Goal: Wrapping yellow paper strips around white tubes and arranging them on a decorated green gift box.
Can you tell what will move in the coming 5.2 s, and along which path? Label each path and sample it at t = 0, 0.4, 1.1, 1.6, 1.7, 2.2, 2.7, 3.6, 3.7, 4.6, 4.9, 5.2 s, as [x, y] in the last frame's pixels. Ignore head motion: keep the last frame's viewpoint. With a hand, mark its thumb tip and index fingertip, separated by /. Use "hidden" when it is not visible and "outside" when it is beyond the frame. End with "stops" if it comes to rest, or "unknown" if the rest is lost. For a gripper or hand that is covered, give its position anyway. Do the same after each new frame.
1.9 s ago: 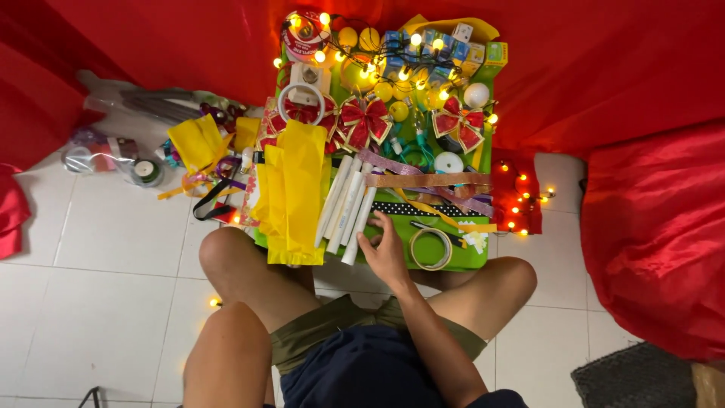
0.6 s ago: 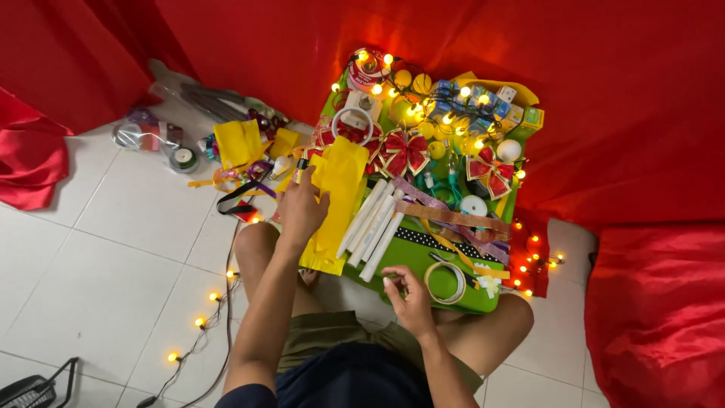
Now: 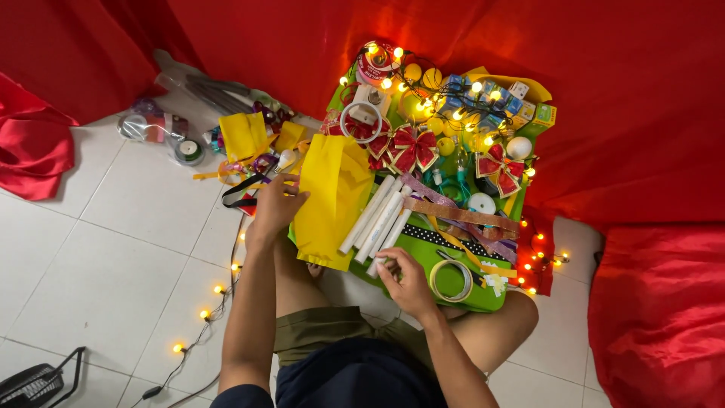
yellow paper strip: hidden hidden [370, 180] [542, 245] [555, 274] [567, 331] [481, 327] [384, 243] [381, 239] [428, 275] [449, 283] [449, 276]
stack of yellow paper strips: [325, 199] [311, 196] [267, 184] [318, 184] [328, 183] [342, 201] stops
left hand: [305, 196]/[296, 181] [297, 189]/[289, 179] [265, 179]/[268, 168] [303, 175]/[300, 153] [310, 178]/[309, 153] [315, 192]/[308, 172] [318, 182]/[302, 160] [384, 242]/[373, 221] [378, 235]/[366, 214] [419, 288]/[419, 270] [399, 239]/[390, 222] [383, 237]/[374, 217]
right hand: [380, 266]/[377, 258] [368, 202]/[362, 195] [433, 178]/[439, 160] [564, 256]/[591, 253] [579, 274]/[606, 277] [614, 333]/[657, 328] [508, 300]/[537, 272] [401, 292]/[416, 256] [402, 291]/[411, 263] [435, 278]/[432, 272] [455, 282]/[456, 275] [455, 283]/[457, 271]

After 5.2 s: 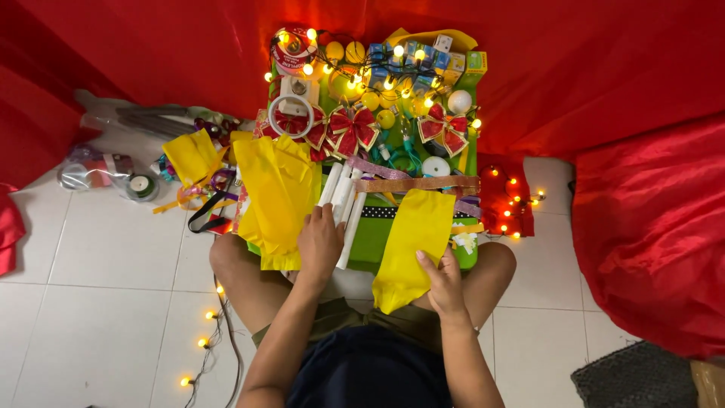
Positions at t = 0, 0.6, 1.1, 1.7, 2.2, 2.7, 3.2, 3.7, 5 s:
yellow paper strip: [415, 248] [415, 248] [412, 247] [403, 240] [396, 232] [400, 236] [397, 244] stops
white tube: [339, 195] [334, 201] [331, 208] [348, 229] [362, 236] [376, 233] stops
left hand: [343, 226]/[329, 209] [331, 225]/[320, 208] [328, 218]/[318, 208] [343, 240]/[343, 226] [361, 253]/[356, 234] [371, 254]/[363, 239] [366, 250]/[360, 238] stops
right hand: [421, 253]/[421, 241] [423, 252]/[422, 241] [420, 251]/[420, 239] [411, 248]/[412, 232] [403, 251]/[406, 231] [401, 259]/[406, 240] [401, 265]/[405, 236] [400, 271]/[403, 240] [400, 269]/[403, 242]

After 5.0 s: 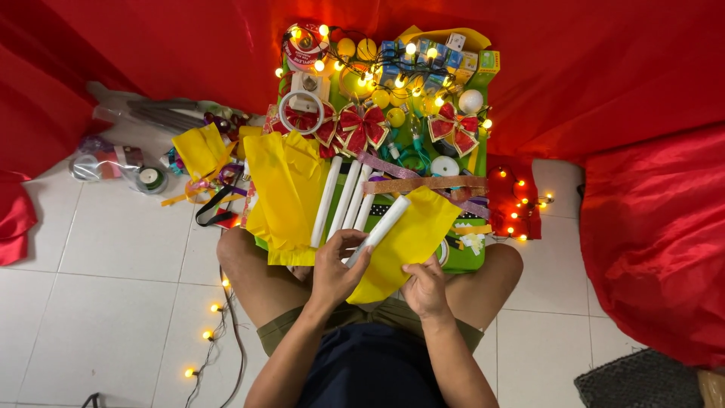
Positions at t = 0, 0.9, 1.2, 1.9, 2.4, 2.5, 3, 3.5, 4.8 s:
yellow paper strip: [406, 244] [409, 242] [411, 240] [413, 271] [410, 273] [410, 275] [406, 274] stops
white tube: [379, 231] [382, 231] [380, 232] [397, 259] stops
left hand: [370, 250]/[363, 237] [372, 250]/[366, 238] [369, 252]/[365, 234] [380, 269]/[386, 257] [383, 268]/[391, 263] [384, 267]/[392, 263] [384, 269]/[387, 255] [365, 279]/[371, 252] [360, 269]/[363, 249]
right hand: [407, 268]/[410, 241] [411, 266]/[417, 236] [433, 258]/[441, 226] [464, 289]/[457, 233] [426, 273]/[426, 240] [429, 268]/[424, 242] [431, 270]/[428, 255] [435, 275]/[434, 259] [435, 270]/[436, 255]

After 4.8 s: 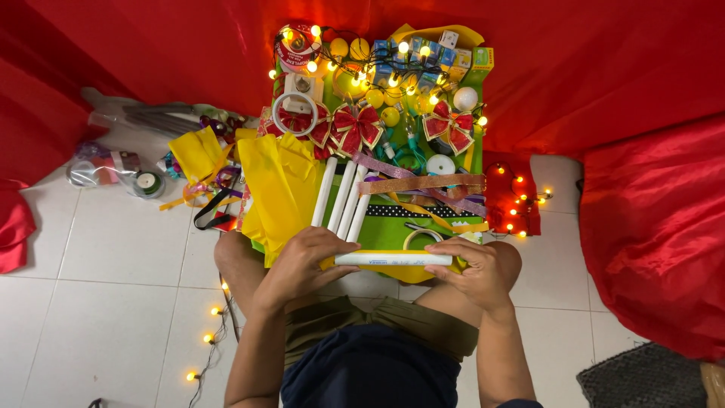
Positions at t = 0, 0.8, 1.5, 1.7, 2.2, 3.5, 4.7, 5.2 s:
yellow paper strip: [395, 272] [393, 269] [394, 272] [396, 272] [396, 272] [388, 262] [428, 298] [444, 280]
white tube: [393, 260] [395, 268] [394, 273] [395, 273] [396, 272] [397, 269] [425, 307] [429, 257]
left hand: [353, 268]/[356, 249] [359, 269]/[358, 242] [384, 266]/[387, 264] [382, 265]/[391, 265] [382, 266]/[392, 257] [351, 257]/[353, 253] [369, 279]/[371, 277] [389, 268]/[385, 254]
right hand: [428, 268]/[429, 252] [426, 279]/[429, 266] [424, 281]/[426, 271] [424, 279]/[426, 269] [424, 281]/[427, 271] [433, 279]/[441, 266] [479, 254]/[456, 235] [469, 252]/[449, 227]

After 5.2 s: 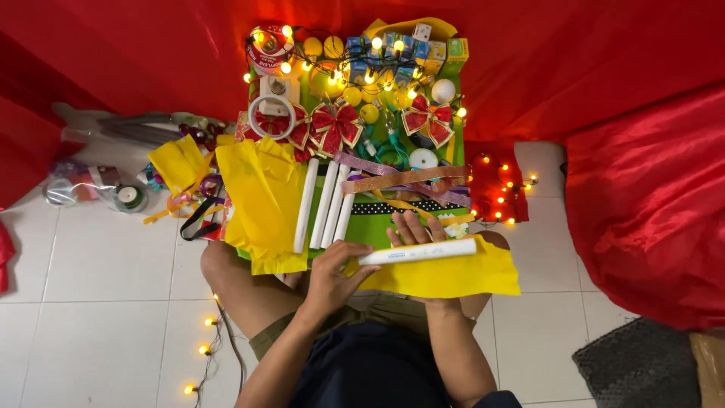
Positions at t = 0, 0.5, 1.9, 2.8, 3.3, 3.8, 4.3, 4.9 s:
yellow paper strip: [433, 274] [421, 262] [412, 264] [382, 261] [376, 276] stops
white tube: [417, 253] [403, 242] [393, 246] [382, 264] [383, 264] [381, 256] [378, 251] [380, 248]
left hand: [378, 266]/[372, 252] [366, 255]/[366, 243] [371, 258]/[371, 246] [356, 265]/[361, 256] [350, 266]/[347, 258] [334, 268]/[335, 251] [333, 261]/[334, 245] [334, 258]/[335, 242]
right hand: [456, 245]/[435, 221] [448, 229]/[417, 206] [432, 230]/[401, 215] [408, 268]/[395, 254] [413, 271]/[406, 260] [414, 262]/[408, 250] [412, 260]/[403, 246] [422, 258]/[412, 242]

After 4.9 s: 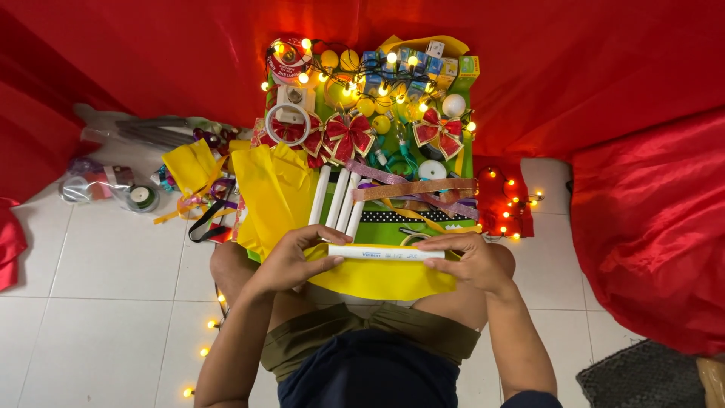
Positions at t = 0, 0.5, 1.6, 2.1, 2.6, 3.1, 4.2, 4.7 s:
yellow paper strip: [382, 277] [381, 273] [354, 277] [331, 263] [334, 261] [328, 257] [322, 249] [325, 249]
white tube: [386, 254] [388, 250] [371, 253] [343, 245] [346, 245] [342, 243] [339, 247] [340, 250]
left hand: [341, 262]/[343, 246] [343, 260]/[349, 243] [264, 210]/[317, 202] [300, 222]/[349, 197] [309, 219]/[354, 200] [313, 221]/[356, 211] [308, 223]/[353, 205] [306, 223]/[354, 203]
right hand: [428, 265]/[418, 249] [430, 260]/[420, 244] [413, 267]/[409, 251] [381, 267]/[378, 249] [375, 266]/[370, 245] [367, 258]/[360, 244] [354, 267]/[353, 250] [350, 282]/[353, 253]

